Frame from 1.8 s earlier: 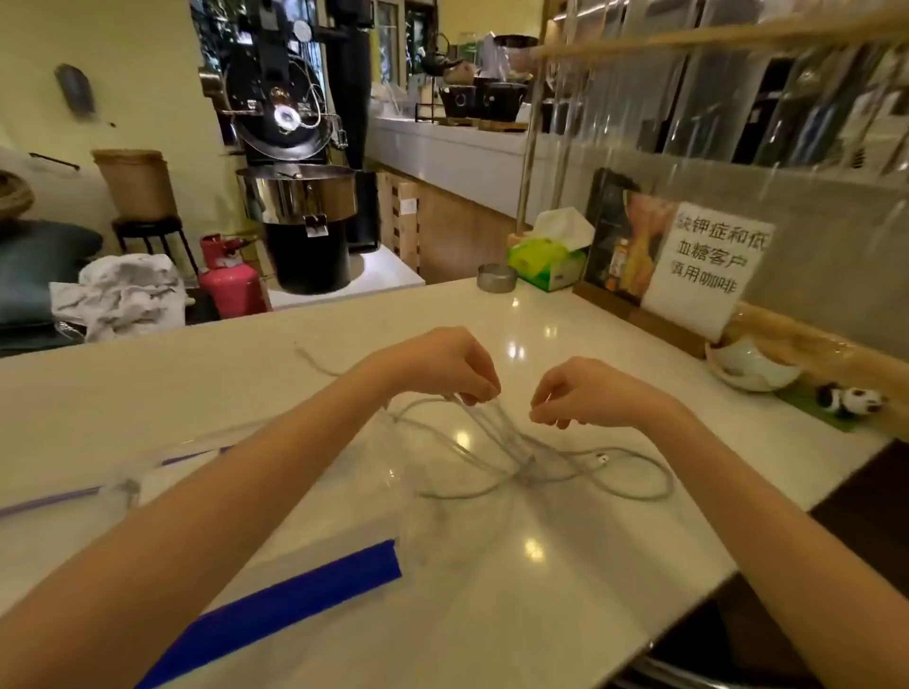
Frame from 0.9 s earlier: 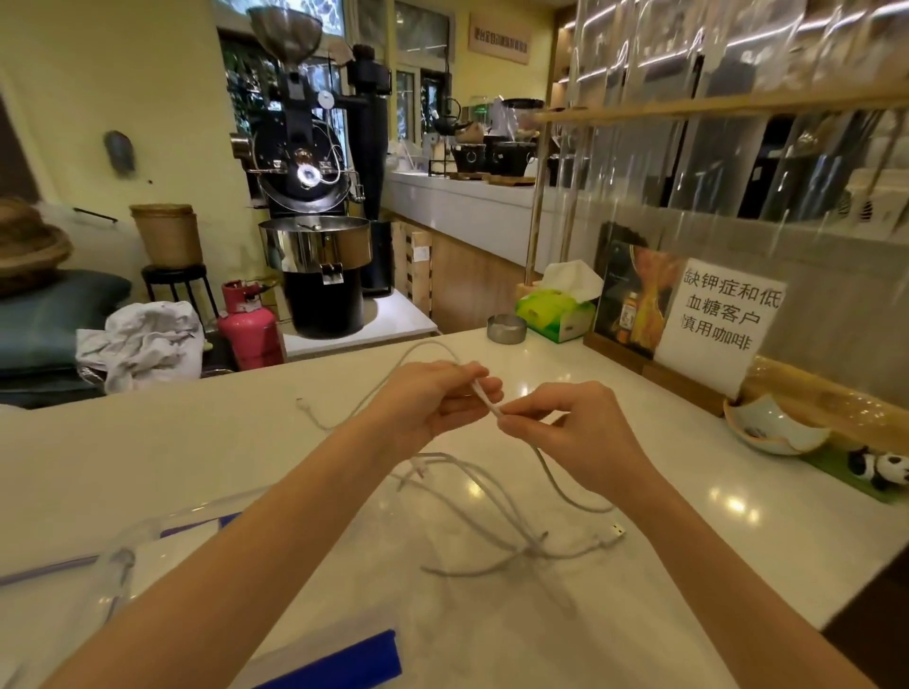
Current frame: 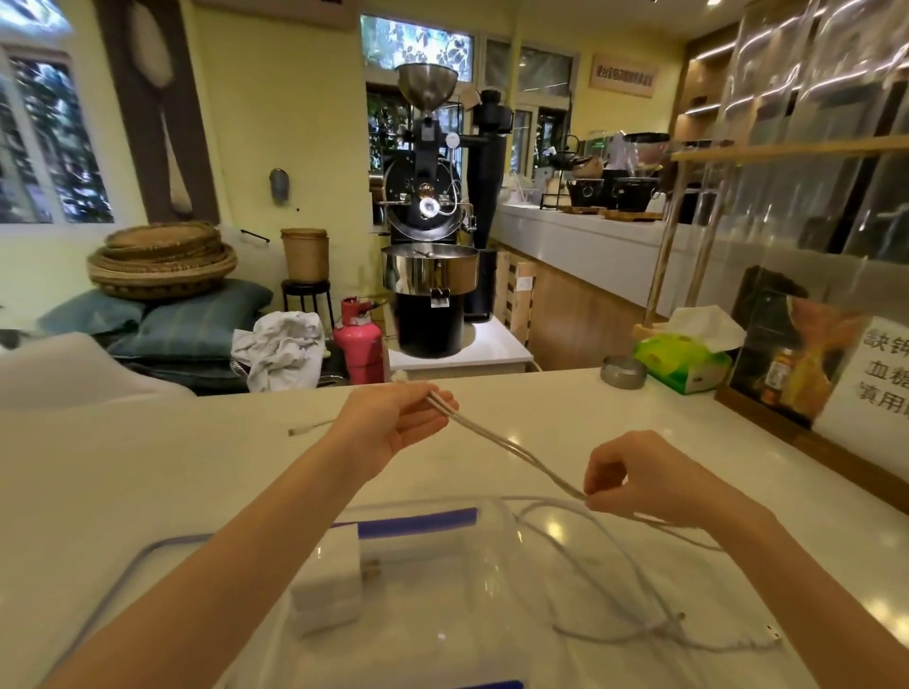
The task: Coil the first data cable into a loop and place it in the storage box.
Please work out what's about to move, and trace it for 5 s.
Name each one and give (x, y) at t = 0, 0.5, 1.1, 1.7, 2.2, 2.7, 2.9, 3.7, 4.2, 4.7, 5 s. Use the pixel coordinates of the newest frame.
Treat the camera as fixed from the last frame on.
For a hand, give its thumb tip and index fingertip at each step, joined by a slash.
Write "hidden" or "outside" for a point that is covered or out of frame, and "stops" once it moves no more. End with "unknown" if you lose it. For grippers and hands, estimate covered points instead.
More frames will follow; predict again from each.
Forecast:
white USB data cable: (518, 452) (467, 446) (444, 479) (425, 466) (391, 443) (394, 444) (404, 467) (374, 417) (370, 400) (391, 466) (373, 449)
left hand: (431, 386)/(447, 392) (452, 402)/(474, 409) (368, 331)/(396, 340) (349, 312)/(394, 311) (360, 342)/(415, 336) (384, 335)/(447, 370) (418, 393)/(481, 443) (342, 349)/(380, 349) (343, 314)/(417, 333) (405, 409)/(452, 450) (372, 383)/(420, 397)
right hand: (579, 505)/(581, 498) (428, 370)/(427, 397) (472, 438)/(467, 436) (372, 437)/(353, 456) (396, 460)/(374, 486) (407, 445)/(412, 467) (410, 420)/(430, 432) (362, 466)/(367, 451) (378, 451)/(389, 445) (407, 389)/(427, 399) (363, 415)/(383, 426)

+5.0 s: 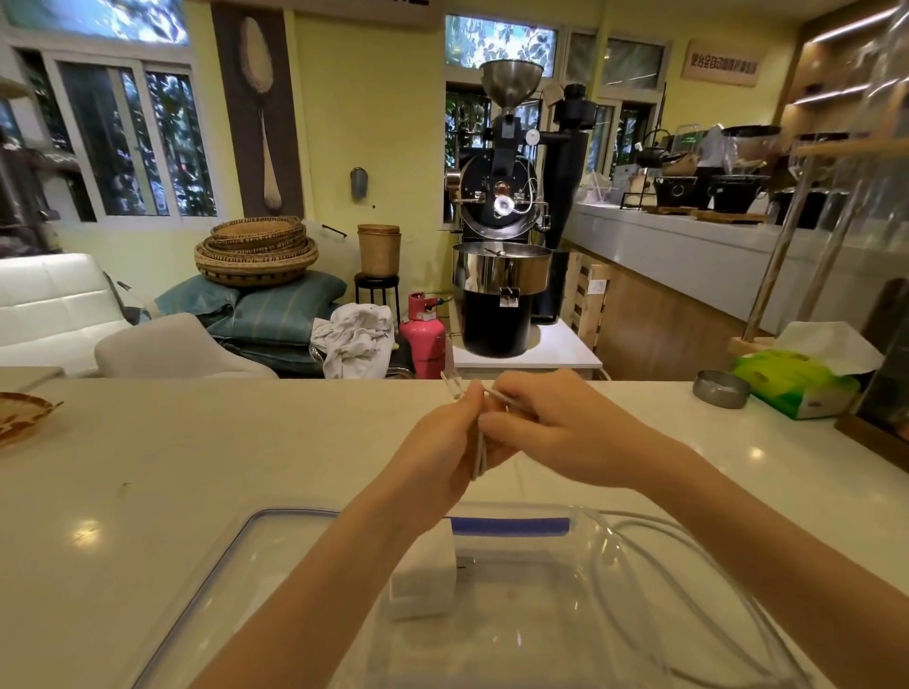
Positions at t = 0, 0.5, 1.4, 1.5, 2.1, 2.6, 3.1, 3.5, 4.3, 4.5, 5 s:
white USB data cable: (480, 448) (460, 404) (491, 453) (479, 447) (442, 381) (487, 479) (452, 405) (456, 421) (498, 454) (490, 443) (487, 466)
left hand: (479, 380)/(529, 399) (436, 340)/(488, 336) (510, 392)/(549, 430) (488, 393)/(525, 424) (429, 313)/(490, 313) (507, 418)/(545, 465) (429, 356)/(491, 357) (459, 336)/(521, 346) (500, 398)/(543, 445) (491, 394)/(507, 454) (492, 399)/(496, 438)
right hand: (474, 412)/(490, 425) (477, 435)/(468, 438) (488, 397)/(507, 418) (485, 377)/(496, 393) (473, 462)/(458, 448) (496, 410)/(507, 431) (464, 421)/(444, 427) (480, 475)/(465, 481) (507, 407)/(490, 411) (503, 442)/(485, 424) (533, 408)/(510, 401)

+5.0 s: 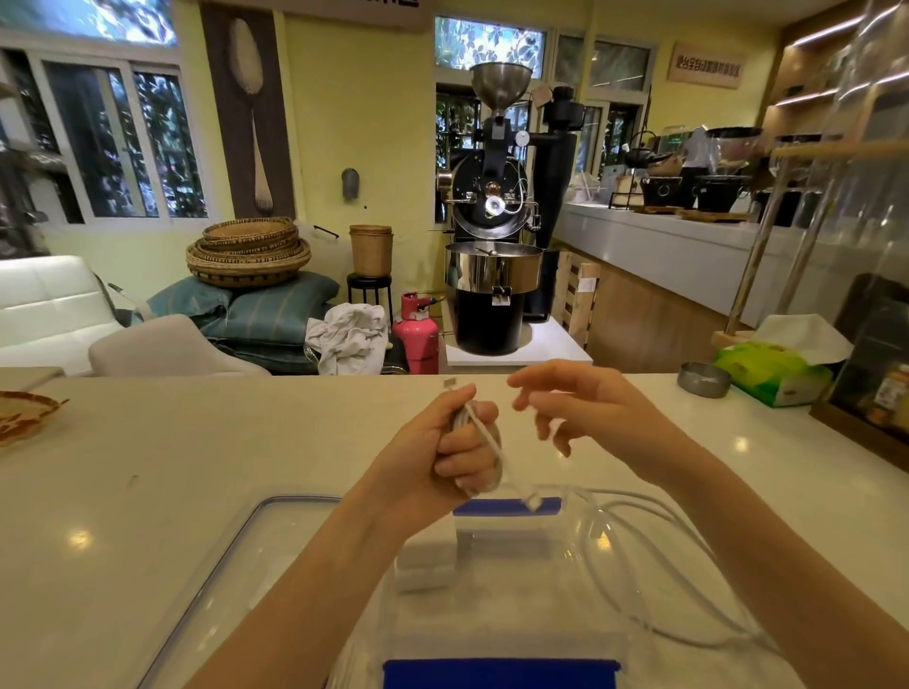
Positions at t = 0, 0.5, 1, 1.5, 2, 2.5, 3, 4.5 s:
white USB data cable: (484, 443) (483, 480) (491, 426) (496, 434) (498, 442) (495, 430) (498, 440) (524, 455)
left hand: (488, 383)/(492, 417) (496, 408)/(497, 466) (467, 400)/(502, 403) (474, 413)/(497, 419) (477, 416)/(496, 435) (468, 407)/(491, 420) (469, 418)/(492, 428) (502, 425)/(529, 420)
right hand: (525, 392)/(504, 386) (498, 458)/(471, 463) (512, 414)/(494, 430) (514, 417)/(505, 375) (524, 404)/(508, 429) (595, 351)/(577, 402) (532, 410)/(527, 388) (510, 407)/(499, 429)

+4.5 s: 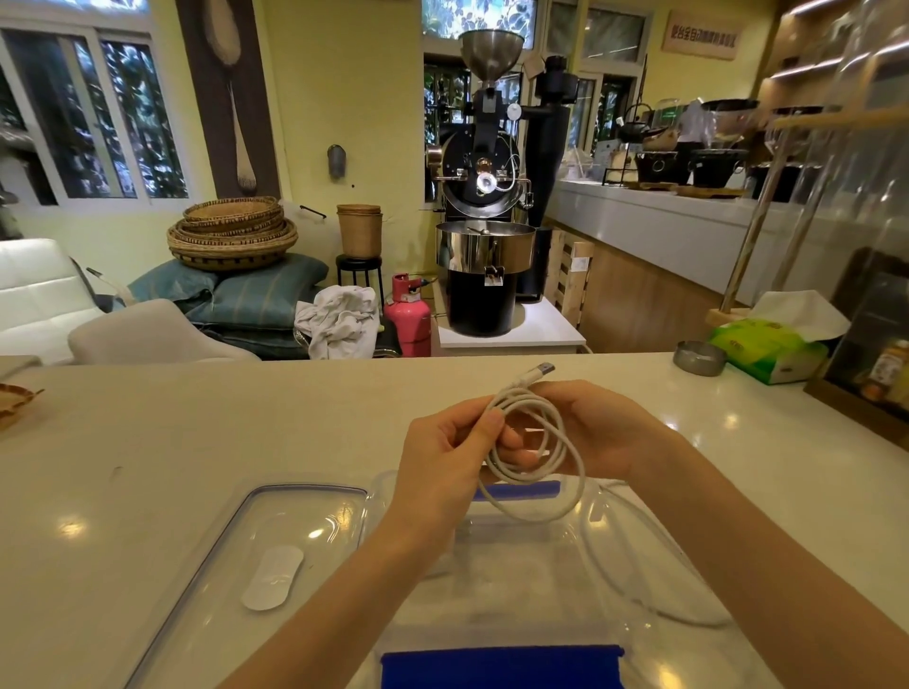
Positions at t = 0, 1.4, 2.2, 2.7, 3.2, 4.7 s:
white USB data cable: (524, 440) (527, 446) (502, 435) (497, 435) (517, 438) (549, 463)
left hand: (500, 410)/(529, 404) (503, 417)/(531, 419) (479, 404)/(494, 391) (478, 408)/(495, 387) (497, 410)/(517, 395) (532, 427)/(555, 414)
right hand: (509, 390)/(498, 414) (517, 415)/(504, 428) (535, 409)/(536, 408) (517, 440)/(526, 433) (510, 412)/(511, 386) (517, 427)/(517, 450)

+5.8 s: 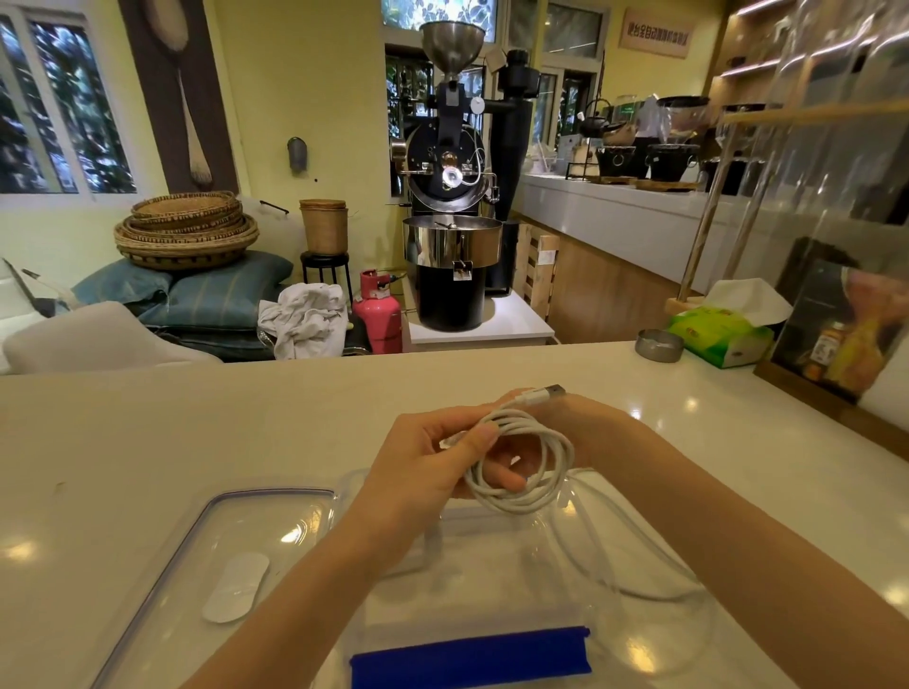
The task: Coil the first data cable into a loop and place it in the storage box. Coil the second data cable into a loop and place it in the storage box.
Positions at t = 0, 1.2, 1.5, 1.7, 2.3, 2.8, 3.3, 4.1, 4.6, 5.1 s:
white USB data cable: (518, 460) (509, 542) stops
white USB data cable: (625, 540) (625, 540) (625, 540) (625, 540) (625, 540) (625, 540) (757, 564) (767, 516) (689, 537) (607, 499)
left hand: (495, 424)/(523, 413) (496, 527)/(494, 522) (496, 527)/(487, 533) (492, 508)/(490, 510) (536, 470)/(540, 466) (783, 572)/(798, 549) (709, 513)/(710, 513) (621, 385)/(634, 362) (638, 334)/(689, 341) (501, 319)/(544, 323)
right hand: (479, 417)/(458, 437) (512, 509)/(516, 502) (517, 494)/(520, 483) (516, 497)/(520, 485) (591, 456)/(578, 450) (759, 587)/(736, 559) (720, 558)/(707, 534) (800, 360)/(791, 339) (626, 322)/(624, 306) (558, 367)/(520, 399)

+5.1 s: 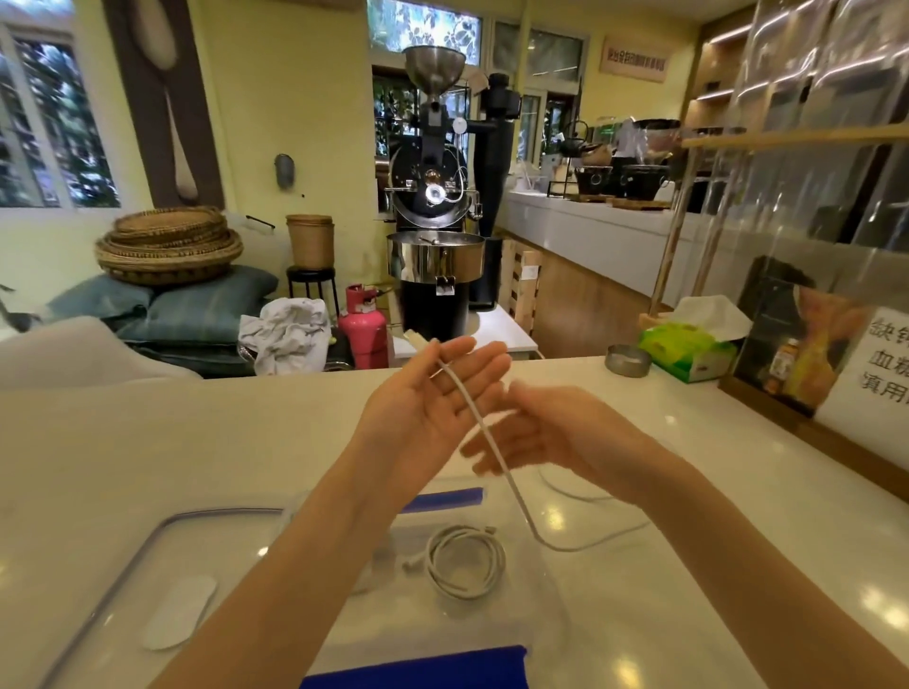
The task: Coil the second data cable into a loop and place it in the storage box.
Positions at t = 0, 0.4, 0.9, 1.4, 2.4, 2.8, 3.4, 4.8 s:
white USB data cable: (528, 519) (549, 522) (544, 526) (441, 447) (407, 413) (433, 433) (415, 432) (414, 443)
left hand: (444, 340)/(482, 344) (432, 354)/(484, 359) (401, 351)/(467, 356) (460, 366)/(522, 434) (386, 329)/(449, 332) (451, 354)/(515, 395) (412, 372)/(460, 400) (421, 383)/(465, 419)
right hand: (495, 387)/(460, 418) (453, 463)/(449, 499) (456, 473)/(456, 517) (468, 415)/(491, 431) (429, 449)/(414, 483) (457, 449)/(484, 449) (430, 395)/(412, 408) (424, 396)/(414, 411)

